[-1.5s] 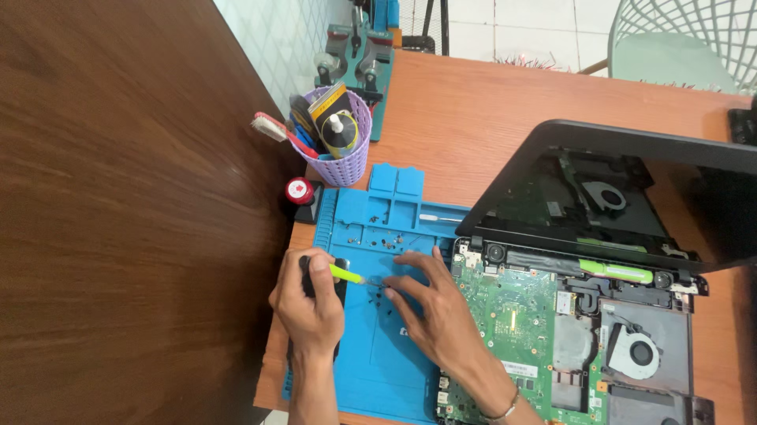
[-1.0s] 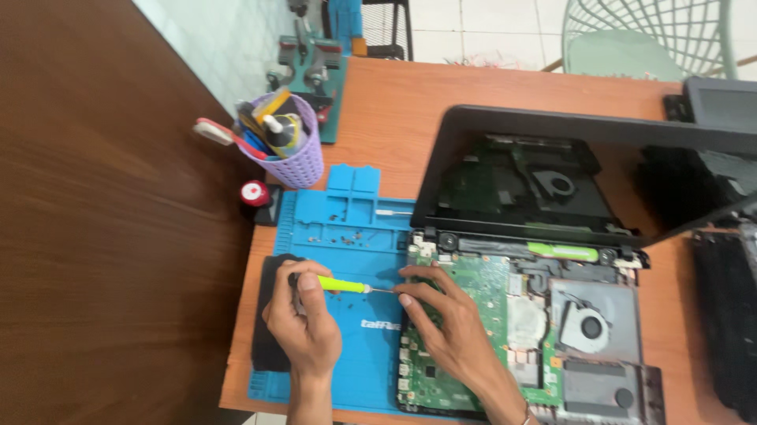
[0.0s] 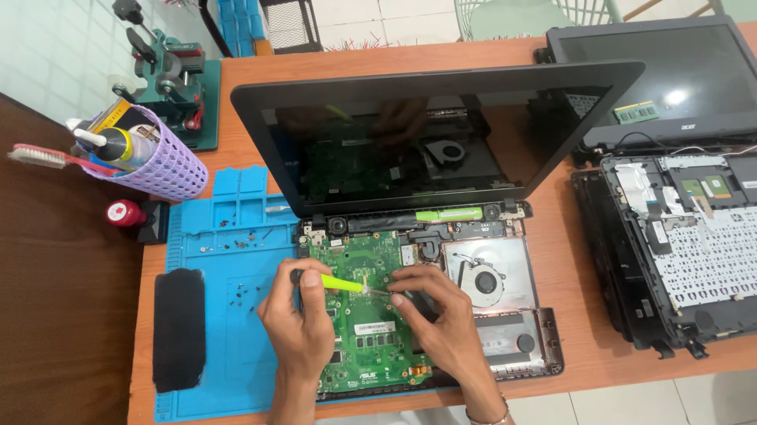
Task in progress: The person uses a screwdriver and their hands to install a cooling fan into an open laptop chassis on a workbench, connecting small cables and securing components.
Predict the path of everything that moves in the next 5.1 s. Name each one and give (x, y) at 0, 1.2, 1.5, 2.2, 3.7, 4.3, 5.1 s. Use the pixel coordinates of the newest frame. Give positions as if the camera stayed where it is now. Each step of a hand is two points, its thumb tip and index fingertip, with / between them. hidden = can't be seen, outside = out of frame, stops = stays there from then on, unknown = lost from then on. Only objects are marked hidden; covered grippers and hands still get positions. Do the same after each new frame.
neon green screwdriver: (339, 283) (335, 288) (338, 290) (367, 290) (353, 277) (353, 269) (353, 269)
left hand: (310, 269)/(322, 272) (298, 276)/(314, 278) (305, 277)/(320, 280) (363, 284)/(351, 277) (338, 265)/(336, 264) (338, 257)/(339, 258) (337, 258)/(337, 259)
right hand: (396, 301)/(394, 289) (402, 296)/(403, 294) (396, 301)/(404, 296) (404, 300)/(409, 289) (430, 262)/(427, 236) (425, 260)/(424, 240) (428, 262)/(427, 235)

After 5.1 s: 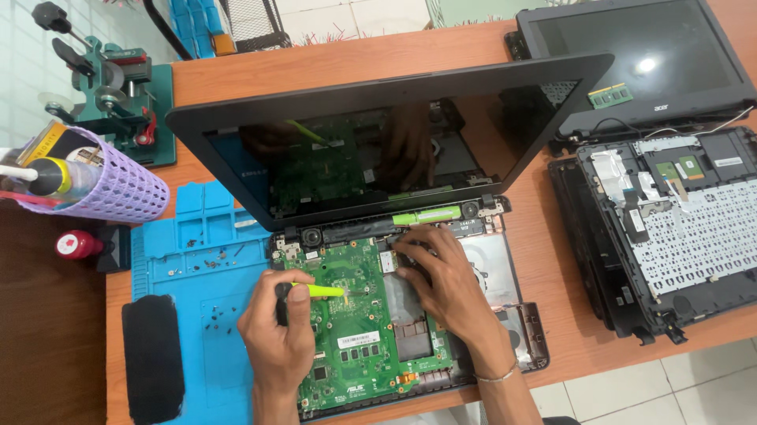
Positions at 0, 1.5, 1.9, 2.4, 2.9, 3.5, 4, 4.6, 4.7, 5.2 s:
neon green screwdriver: (321, 290) (344, 304) (328, 316) (318, 319) (318, 313) (319, 305) (322, 304) (324, 301) stops
silver and black laptop cooling fan: (478, 280) (457, 279) (434, 287) (409, 295) (407, 296) stops
left hand: (302, 282)/(304, 281) (325, 295)/(323, 292) (307, 310)/(306, 306) (295, 314)/(296, 312) (296, 307)/(297, 305) (298, 298)/(300, 296) (302, 297)/(302, 296) (304, 294)/(306, 292) (306, 293)/(306, 292) (309, 289)/(310, 288)
right hand: (400, 273)/(397, 246) (466, 310)/(466, 257) (444, 323)/(440, 260) (416, 330)/(406, 268) (414, 328)/(402, 267) (414, 330)/(402, 279) (416, 329)/(405, 284) (410, 323)/(405, 284) (411, 322)/(404, 283) (412, 324)/(397, 286)

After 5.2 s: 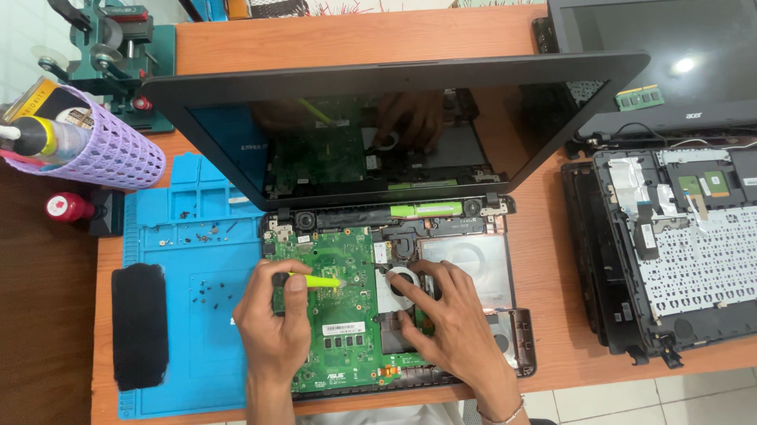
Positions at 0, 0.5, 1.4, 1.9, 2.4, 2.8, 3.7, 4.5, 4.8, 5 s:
neon green screwdriver: (318, 281) (318, 280) (317, 280) (320, 282) (346, 263) (362, 257) (377, 257) (395, 258) hidden hidden
left hand: (299, 271)/(302, 270) (301, 269)/(301, 268) (298, 270)/(299, 269) (302, 272)/(303, 271) (336, 259)/(331, 253) (359, 252)/(350, 246) (387, 255)/(370, 252) (398, 270)/(385, 253) (383, 296)/(398, 269) (371, 285)/(383, 263)
right hand: (403, 316)/(392, 276) (404, 319)/(388, 275) (404, 320)/(388, 273) (406, 318)/(389, 274) (407, 318)/(391, 276) (407, 319)/(392, 275) (409, 319)/(396, 275) (410, 315)/(405, 270) stops

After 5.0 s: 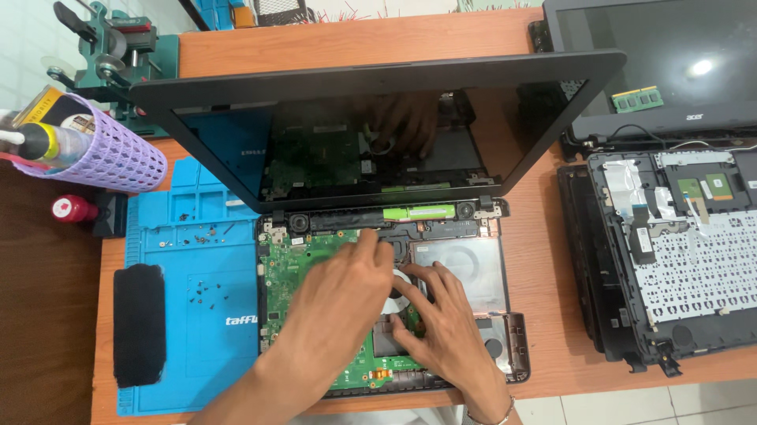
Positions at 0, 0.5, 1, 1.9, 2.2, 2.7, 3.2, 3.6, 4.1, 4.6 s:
left hand: (356, 289)/(368, 267) (366, 288)/(376, 268) (362, 283)/(369, 267) (353, 292)/(361, 266) (355, 284)/(364, 260) (376, 267)/(360, 256) (355, 280)/(360, 262) (357, 282)/(363, 264) (368, 287)/(381, 266) (359, 293)/(378, 265)
right hand: (396, 321)/(392, 278) (396, 321)/(397, 279) (396, 323)/(399, 285) (395, 324)/(398, 285) (395, 321)/(397, 284) (396, 322)/(398, 283) (397, 321)/(399, 282) (396, 320)/(397, 282) (396, 323)/(395, 290) (397, 324)/(395, 294)

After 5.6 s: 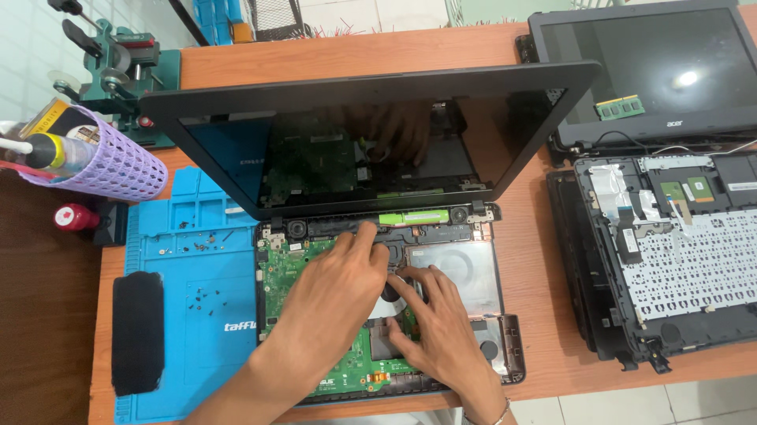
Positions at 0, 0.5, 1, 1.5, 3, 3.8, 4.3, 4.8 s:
left hand: (352, 289)/(364, 268) (359, 278)/(368, 263) (350, 291)/(363, 269) (353, 277)/(360, 263) (357, 301)/(379, 269) (341, 290)/(355, 269) (337, 288)/(351, 269) (338, 284)/(350, 267)

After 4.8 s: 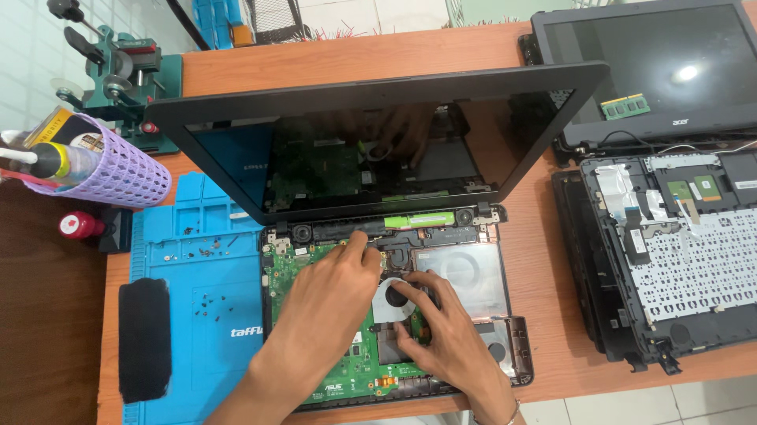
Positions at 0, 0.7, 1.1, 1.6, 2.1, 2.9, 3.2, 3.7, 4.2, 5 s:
neon green screwdriver: hidden (340, 259) (355, 284) stops
left hand: (345, 288)/(357, 271) (332, 269)/(328, 281) (372, 290)/(366, 291) (371, 289)/(367, 289) (370, 287)/(367, 288) (371, 287)/(368, 289) (370, 287)/(367, 289) (372, 286)/(364, 292) (370, 287)/(360, 296) (368, 288)/(364, 291)
right hand: (397, 330)/(394, 285) (397, 331)/(396, 271) (392, 331)/(390, 274) (394, 278)/(387, 269) (389, 274)/(386, 270) (385, 281)/(386, 272) (386, 282)/(384, 269) (385, 281)/(389, 273) (385, 275)/(392, 269) (390, 276)/(388, 266)

